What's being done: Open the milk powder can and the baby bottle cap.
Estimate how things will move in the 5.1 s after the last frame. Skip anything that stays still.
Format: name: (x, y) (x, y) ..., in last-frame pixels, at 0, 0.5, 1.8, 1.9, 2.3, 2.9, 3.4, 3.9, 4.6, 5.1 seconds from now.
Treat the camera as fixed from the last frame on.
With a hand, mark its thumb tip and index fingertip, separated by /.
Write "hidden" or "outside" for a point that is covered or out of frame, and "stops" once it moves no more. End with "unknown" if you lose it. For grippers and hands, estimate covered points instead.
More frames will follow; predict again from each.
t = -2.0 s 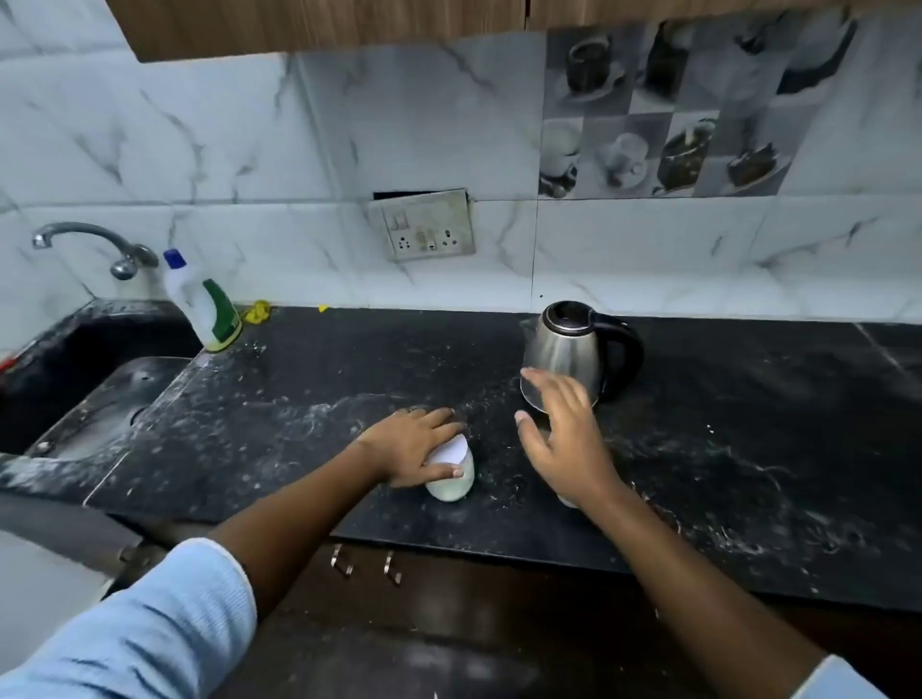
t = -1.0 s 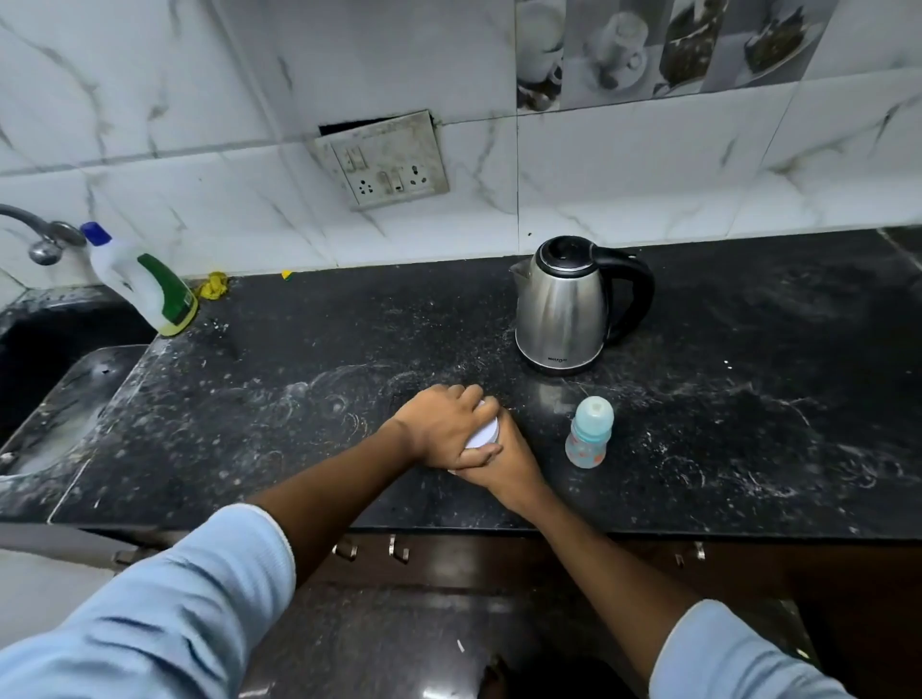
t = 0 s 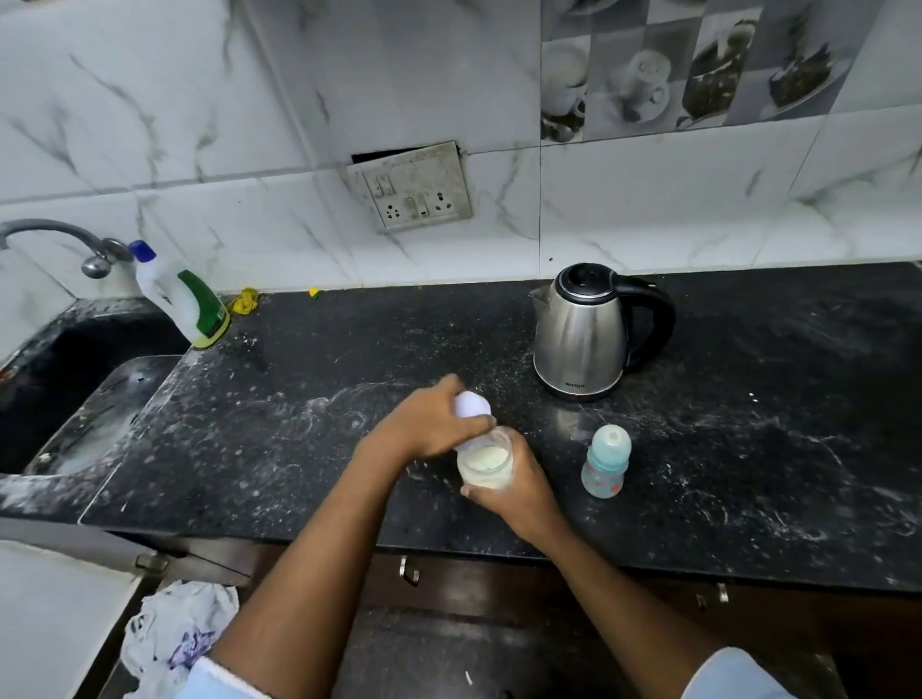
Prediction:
lavender round jar lid: (470, 408) (411, 469) (404, 474) stops
clear baby bottle cap: (611, 442) (611, 442) (611, 442) (611, 442) (604, 443) (606, 441) (705, 431) (698, 439) stops
left hand: (492, 423)/(465, 403) (433, 491)/(399, 449) (636, 501)/(588, 430) (647, 498)/(595, 438) (627, 488)/(615, 480) (630, 494)/(610, 469) (632, 491)/(605, 450) (632, 492)/(607, 449) (623, 487)/(617, 459) (628, 489)/(620, 457)
right hand: (462, 496)/(491, 435) (460, 503)/(491, 433) (631, 412)/(625, 396) (608, 419)/(613, 402) (585, 443)/(618, 433) (601, 447)/(599, 430) (685, 449)/(706, 441) (684, 462)/(693, 442) (594, 472)/(605, 449) (602, 472)/(593, 436)

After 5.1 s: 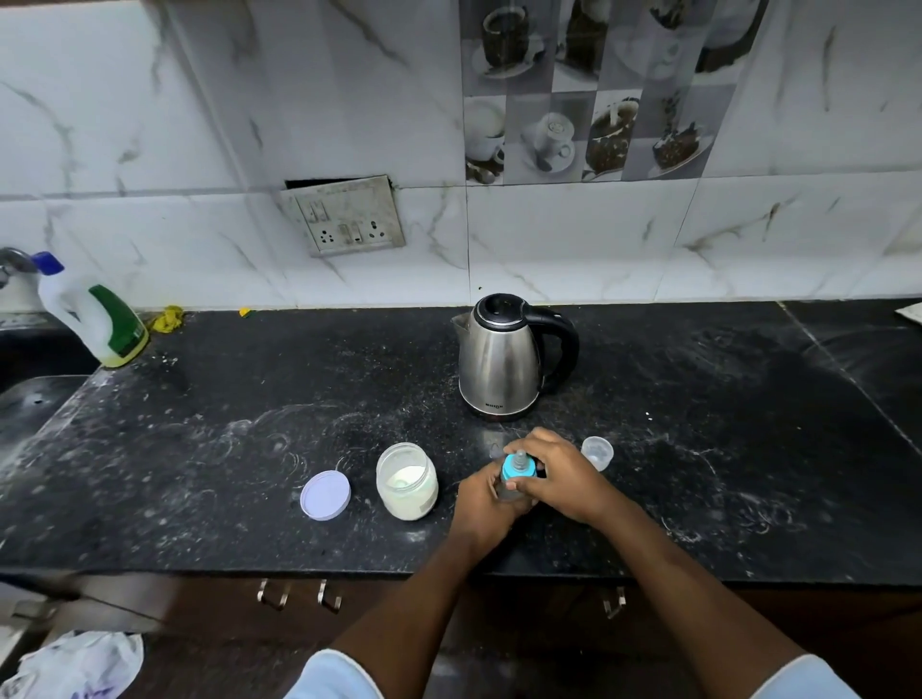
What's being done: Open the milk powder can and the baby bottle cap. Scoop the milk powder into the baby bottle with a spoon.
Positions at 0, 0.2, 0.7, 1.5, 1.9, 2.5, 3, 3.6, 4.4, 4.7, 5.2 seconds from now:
teal bottle ring with nipple: (519, 466) (521, 468) (517, 471) (518, 470) (517, 471) (517, 471) (517, 466) (606, 495) (606, 505) stops
left hand: (533, 501)/(527, 472) (531, 500)/(527, 469) (531, 508)/(524, 471) (529, 508)/(525, 473) (526, 507)/(523, 473) (527, 506)/(524, 471) (529, 508)/(523, 473) (530, 512)/(520, 478) (543, 510)/(499, 441) (452, 485)/(417, 422) (430, 512)/(395, 460)
right hand: (509, 485)/(502, 452) (501, 490)/(516, 459) (519, 493)/(503, 451) (519, 490)/(513, 452) (511, 495)/(509, 447) (517, 494)/(511, 446) (508, 485)/(513, 445) (595, 507)/(613, 482) (580, 472)/(610, 438) (495, 436)/(486, 418) (416, 463)/(407, 467)

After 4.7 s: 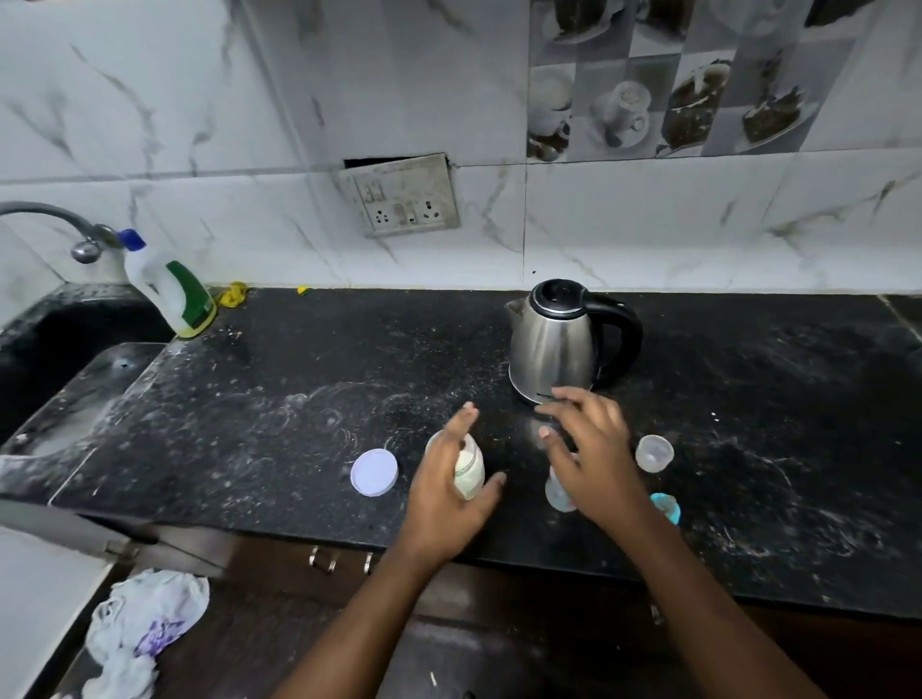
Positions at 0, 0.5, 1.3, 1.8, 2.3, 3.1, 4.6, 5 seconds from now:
clear milk powder jar: (462, 467) (452, 466) (436, 455) (438, 457) (437, 457) (441, 458) (446, 467) (446, 467)
clear baby bottle: (559, 490) (559, 490) (559, 490) (559, 490) (559, 490) (559, 490) (569, 480) (574, 464)
small pale green measuring spoon: hidden hidden (442, 450) (442, 464) (442, 461) (449, 450) (599, 440) (598, 437)
left hand: (502, 475)/(469, 410) (477, 499)/(444, 445) (469, 480)/(417, 431) (473, 484)/(425, 432) (473, 484)/(424, 433) (466, 481)/(421, 434) (606, 514)/(558, 452) (594, 489)/(572, 452)
right hand: (549, 429)/(540, 410) (465, 449)/(455, 452) (464, 440)/(456, 437) (459, 458)/(458, 452) (459, 458)/(459, 460) (458, 439)/(458, 452) (626, 443)/(624, 453) (627, 440)/(621, 447)

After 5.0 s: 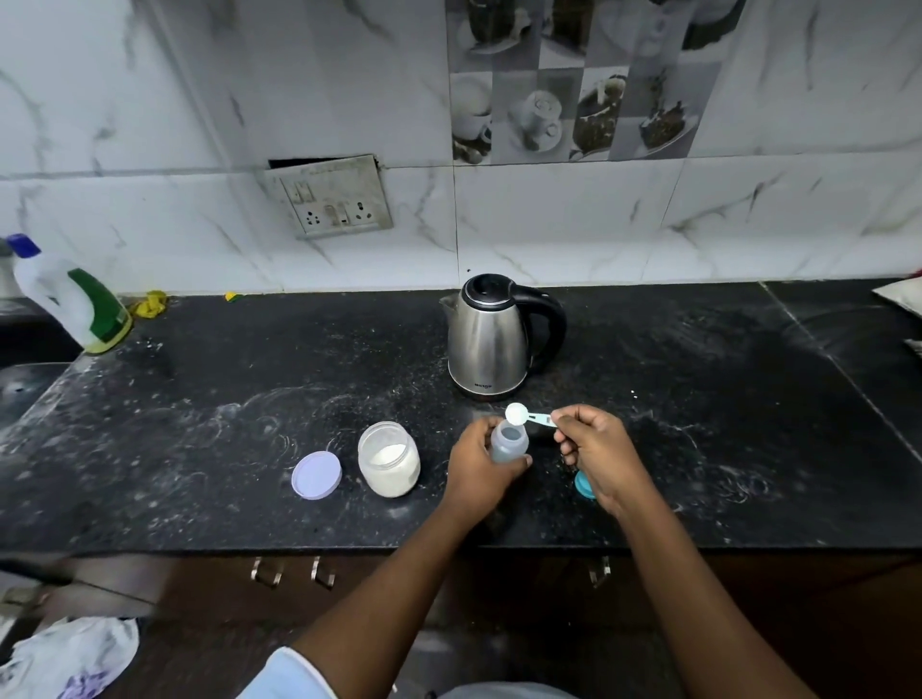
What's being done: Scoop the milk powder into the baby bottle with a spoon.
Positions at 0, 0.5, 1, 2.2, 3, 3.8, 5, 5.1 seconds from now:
clear baby bottle: (509, 442) (498, 432) (500, 432) (499, 434) (502, 432) (500, 457) stops
small pale green measuring spoon: (529, 417) (521, 411) (519, 411) (517, 416) (520, 415) (508, 409) (389, 459) (389, 459)
left hand: (529, 465)/(507, 434) (519, 454)/(500, 418) (521, 451)/(499, 416) (521, 455)/(499, 419) (523, 454)/(502, 418) (522, 478)/(504, 447) (518, 484)/(504, 454) (515, 484)/(505, 454)
right hand: (554, 416)/(549, 423) (548, 410)/(541, 415) (547, 410)/(540, 408) (547, 415)/(539, 411) (550, 414)/(544, 412) (537, 413)/(529, 418) (505, 379)/(496, 385) (533, 370)/(525, 374)

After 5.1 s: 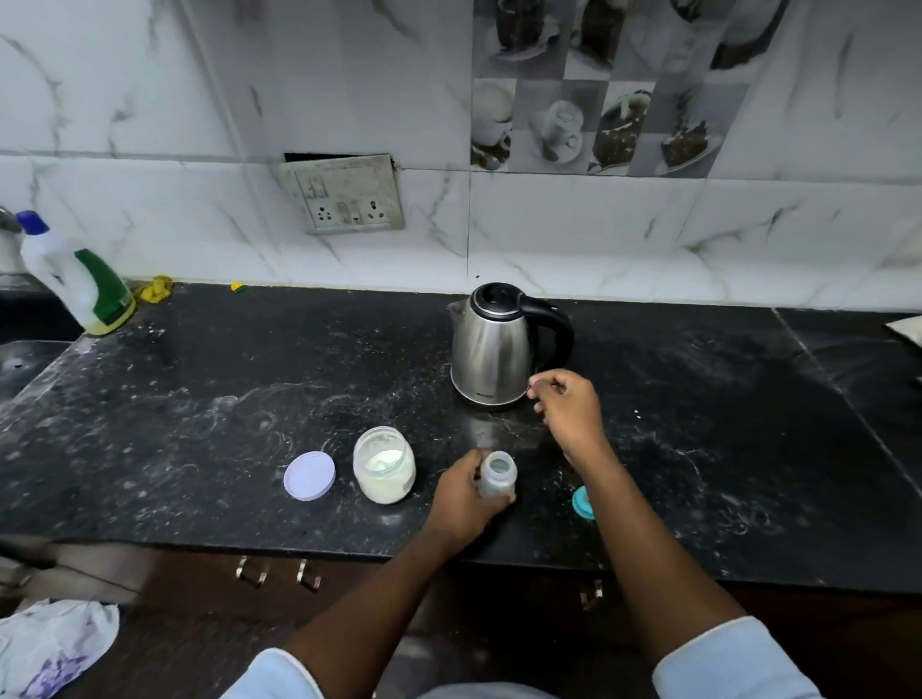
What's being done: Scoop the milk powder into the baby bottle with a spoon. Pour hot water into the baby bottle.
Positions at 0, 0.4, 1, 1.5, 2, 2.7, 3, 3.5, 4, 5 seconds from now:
clear baby bottle: (497, 476) (499, 476) (498, 471) (472, 433) (486, 424) (492, 418) (494, 417) (494, 415) (489, 423) (492, 426)
steel electric kettle with black handle: (496, 346) (496, 346) (503, 351) (530, 317) (589, 340) (588, 337) (584, 339) (580, 340) (578, 356) (569, 355)
left hand: (512, 500)/(503, 468) (513, 500)/(505, 469) (514, 497)/(504, 462) (492, 456)/(471, 414) (503, 453)/(491, 409) (511, 448)/(498, 400) (512, 446)/(500, 400) (509, 444)/(499, 397) (506, 452)/(494, 406) (511, 455)/(498, 408)
right hand: (538, 385)/(529, 388) (570, 304)/(568, 310) (560, 314)/(553, 330) (586, 223)/(606, 270) (595, 239)/(637, 246) (579, 247)/(619, 246) (572, 251)/(613, 253) (564, 254)/(608, 253) (557, 272)/(602, 273) (546, 269)/(592, 268)

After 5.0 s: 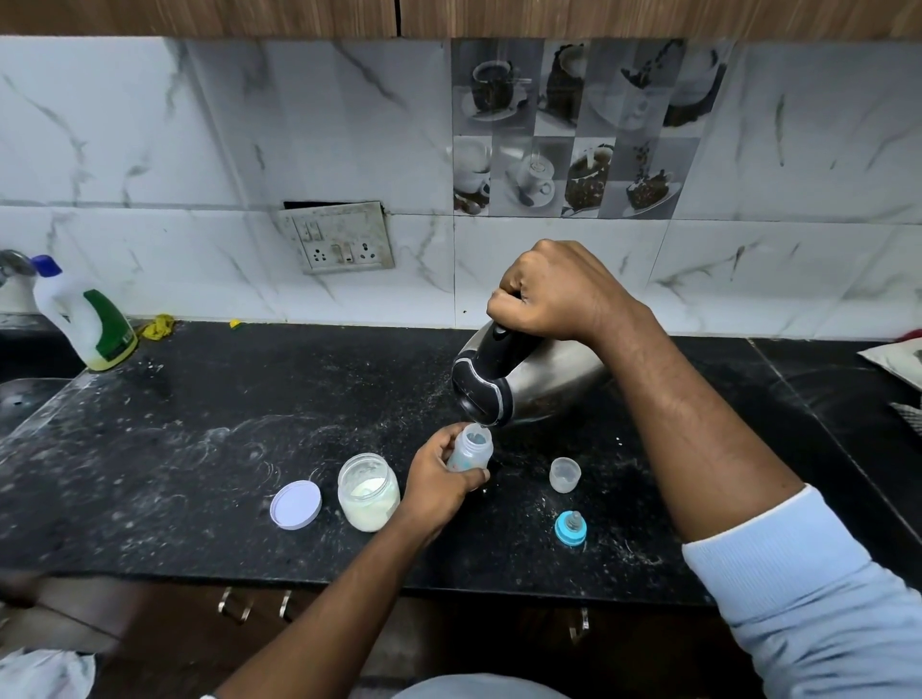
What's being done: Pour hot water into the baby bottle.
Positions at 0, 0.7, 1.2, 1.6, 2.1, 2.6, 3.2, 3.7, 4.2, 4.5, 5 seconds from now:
steel electric kettle with black handle: (527, 375) (525, 380) (525, 381) (523, 379) (519, 379) (516, 378) (512, 374) (513, 374) (532, 384) (511, 359) (491, 378)
left hand: (489, 478)/(476, 432) (489, 480)/(477, 435) (486, 485)/(476, 440) (482, 485)/(472, 440) (481, 484)/(472, 438) (478, 486)/(472, 440) (477, 485)/(470, 440) (475, 483)/(469, 438) (475, 478)/(468, 433) (475, 481)/(469, 437) (481, 493)/(472, 452)
right hand: (505, 298)/(547, 297) (502, 303)/(544, 306) (504, 303)/(545, 304) (500, 298)/(542, 298) (495, 302)/(538, 301) (493, 301)/(534, 299) (488, 295)/(531, 295) (491, 297)/(531, 298) (548, 300)/(577, 305) (576, 287)/(581, 317) (557, 341)/(549, 348)

